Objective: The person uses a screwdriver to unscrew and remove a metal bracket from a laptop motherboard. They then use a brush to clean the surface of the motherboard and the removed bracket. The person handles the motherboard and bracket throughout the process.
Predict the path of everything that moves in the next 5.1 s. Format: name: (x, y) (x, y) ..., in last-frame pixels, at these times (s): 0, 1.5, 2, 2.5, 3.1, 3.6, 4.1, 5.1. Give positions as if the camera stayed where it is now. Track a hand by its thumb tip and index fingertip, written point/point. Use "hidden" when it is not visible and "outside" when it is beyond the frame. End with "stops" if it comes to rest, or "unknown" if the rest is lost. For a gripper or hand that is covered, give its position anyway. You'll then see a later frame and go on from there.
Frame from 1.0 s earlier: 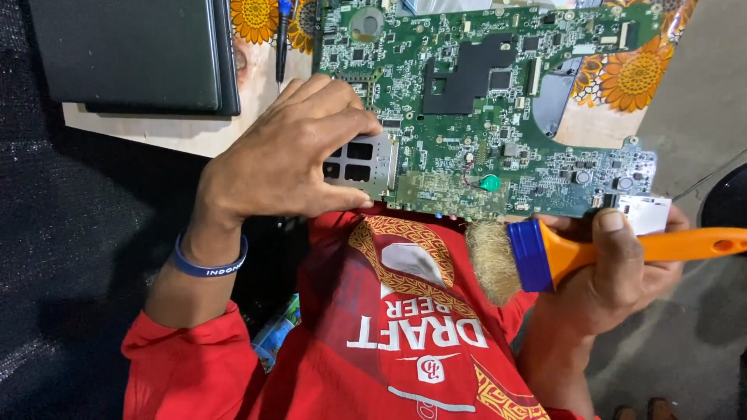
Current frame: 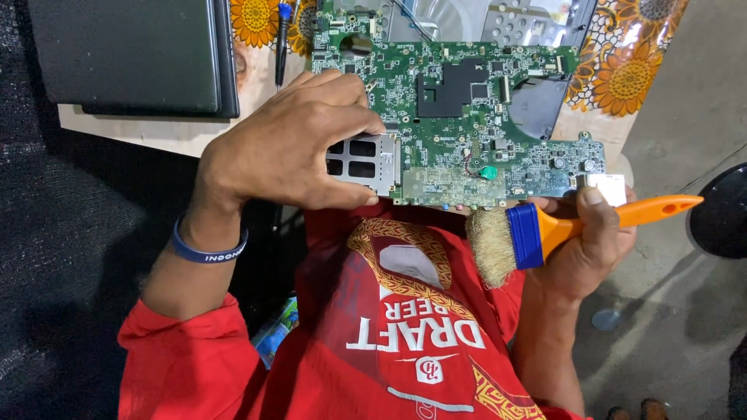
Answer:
green laptop motherboard: (458, 117) (352, 80) (349, 85) (352, 86) (357, 85) (362, 79) (434, 24) (476, 72)
orange-handled paintbrush: (560, 231) (408, 209) (411, 211) (412, 210) (413, 210) (411, 211) (510, 177) (494, 203)
left hand: (376, 205)/(374, 135) (290, 154)/(324, 74) (308, 163)/(340, 76) (328, 182)/(356, 81) (335, 188)/(353, 108) (343, 201)/(356, 124) (381, 184)/(375, 118) (401, 147)/(413, 95)
right hand: (591, 195)/(618, 178) (382, 191)/(388, 126) (383, 193)/(388, 130) (385, 190)/(392, 130) (386, 192)/(393, 129) (383, 196)/(390, 131) (494, 148)/(503, 84) (507, 161)/(503, 168)

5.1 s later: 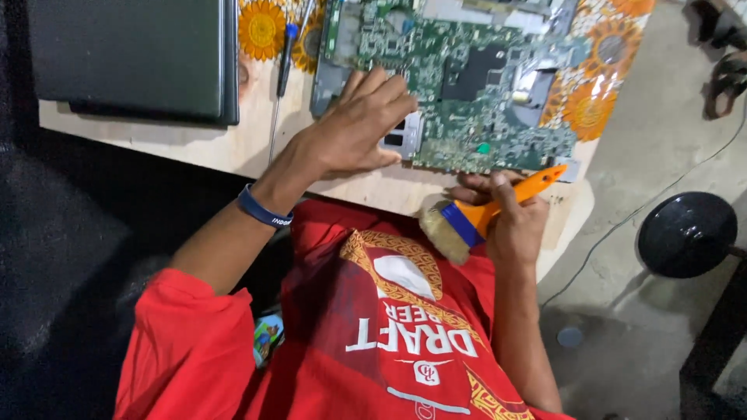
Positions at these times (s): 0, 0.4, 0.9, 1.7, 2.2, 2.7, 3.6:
orange-handled paintbrush: (484, 212) (493, 201) (495, 200) (550, 215) (553, 203) (549, 203) (547, 210)
left hand: (396, 159)/(410, 112) (392, 158)/(410, 111) (392, 158)/(411, 108) (473, 147)/(484, 120) (465, 135)/(481, 117) (472, 135)/(475, 125) (457, 132)/(458, 130)
right hand: (496, 174)/(491, 180) (503, 165)/(504, 173) (503, 165)/(508, 172) (586, 180)/(563, 182) (586, 169)/(588, 154) (577, 168)/(574, 157) (573, 175)/(568, 176)

